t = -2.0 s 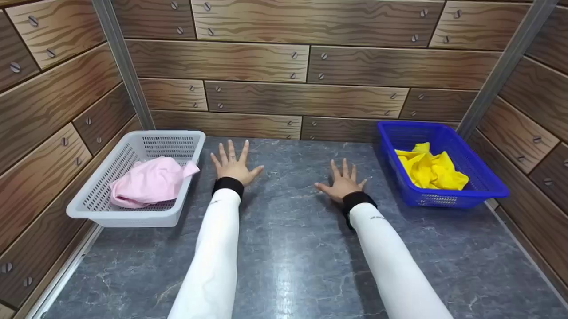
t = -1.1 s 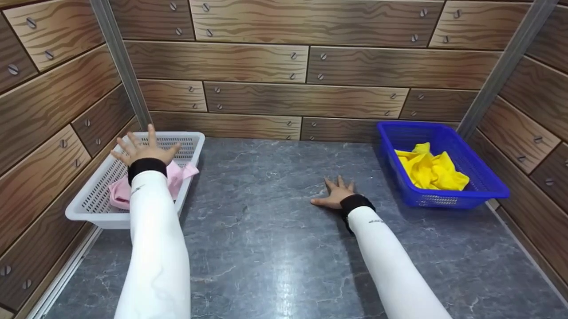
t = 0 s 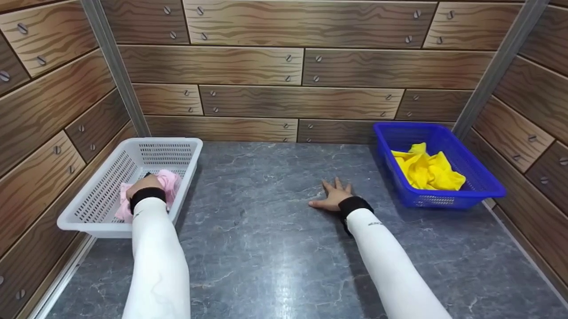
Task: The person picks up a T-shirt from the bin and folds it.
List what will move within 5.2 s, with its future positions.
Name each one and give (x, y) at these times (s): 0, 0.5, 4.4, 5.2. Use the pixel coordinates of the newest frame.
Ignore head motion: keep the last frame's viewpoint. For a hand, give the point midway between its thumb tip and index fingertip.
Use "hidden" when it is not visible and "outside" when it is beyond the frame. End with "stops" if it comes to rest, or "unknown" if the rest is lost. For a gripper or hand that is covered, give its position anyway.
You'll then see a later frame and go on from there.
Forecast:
pink T-shirt: (160, 184) (150, 133) (287, 210) (303, 190)
left hand: (167, 185) (153, 145) (250, 184) (236, 164)
right hand: (325, 195) (324, 195) (310, 209) (414, 159)

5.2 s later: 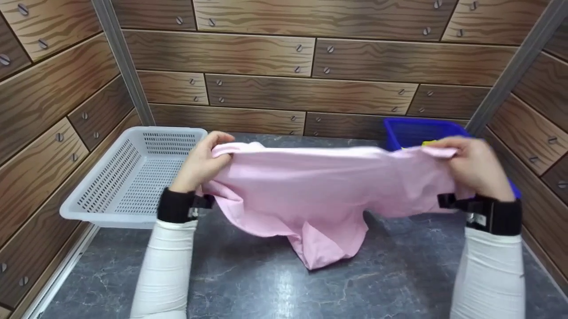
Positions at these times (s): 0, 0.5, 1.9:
pink T-shirt: (315, 191) (327, 225) (349, 125)
left hand: (243, 158) (328, 193) (223, 119)
right hand: (428, 159) (354, 163) (481, 110)

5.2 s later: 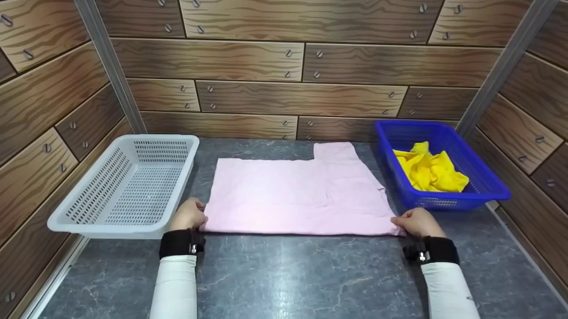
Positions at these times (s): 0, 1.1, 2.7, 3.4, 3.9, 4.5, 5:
pink T-shirt: (300, 195) (301, 196) (303, 211) (303, 211) (300, 211) (300, 223) (300, 224)
left hand: (213, 218) (242, 214) (226, 186) (236, 168) (222, 178) (222, 201) (223, 212)
right hand: (401, 227) (371, 218) (370, 184) (362, 177) (378, 185) (382, 205) (380, 201)

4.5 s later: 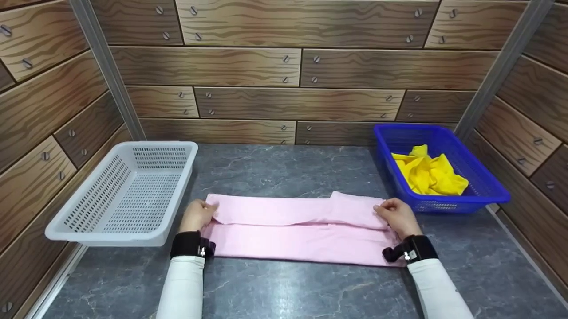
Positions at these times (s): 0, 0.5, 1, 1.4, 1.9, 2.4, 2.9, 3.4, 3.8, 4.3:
pink T-shirt: (300, 229) (300, 230) (300, 230) (299, 230) (300, 230) (300, 229) (301, 230) (299, 214) (298, 214) (309, 214)
left hand: (221, 207) (222, 218) (222, 218) (222, 218) (222, 215) (232, 210) (246, 222) (257, 226) (272, 237) (302, 250)
right hand: (382, 209) (379, 205) (376, 236) (387, 246) (378, 237) (363, 227) (346, 240) (338, 212) (332, 197) (327, 193)

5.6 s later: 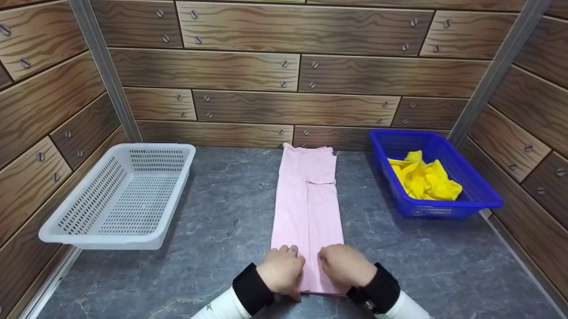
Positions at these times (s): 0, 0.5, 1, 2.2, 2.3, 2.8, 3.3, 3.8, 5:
pink T-shirt: (308, 216) (308, 217) (308, 207) (308, 222) (308, 221) (310, 212) (308, 205) stops
left hand: (307, 285) (311, 274) (311, 264) (292, 264) (292, 257) (302, 207) (294, 198) (292, 196) (280, 228)
right hand: (331, 263) (332, 270) (334, 269) (352, 269) (352, 260) (344, 216) (335, 206) (340, 204) (349, 233)

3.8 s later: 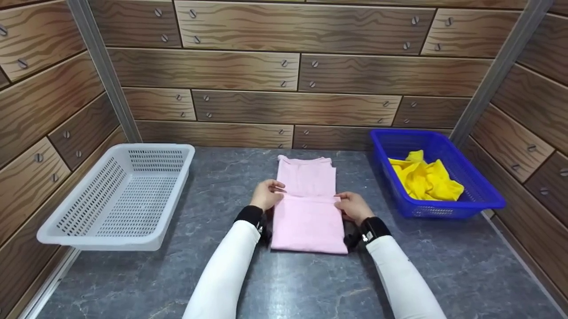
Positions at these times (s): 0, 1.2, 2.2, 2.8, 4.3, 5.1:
pink T-shirt: (308, 206) (308, 205) (307, 204) (307, 204) (312, 232) (312, 210)
left hand: (291, 196) (280, 229) (304, 235) (306, 247) (287, 250) (295, 192)
right hand: (341, 204) (349, 234) (330, 228) (321, 242) (357, 253) (343, 191)

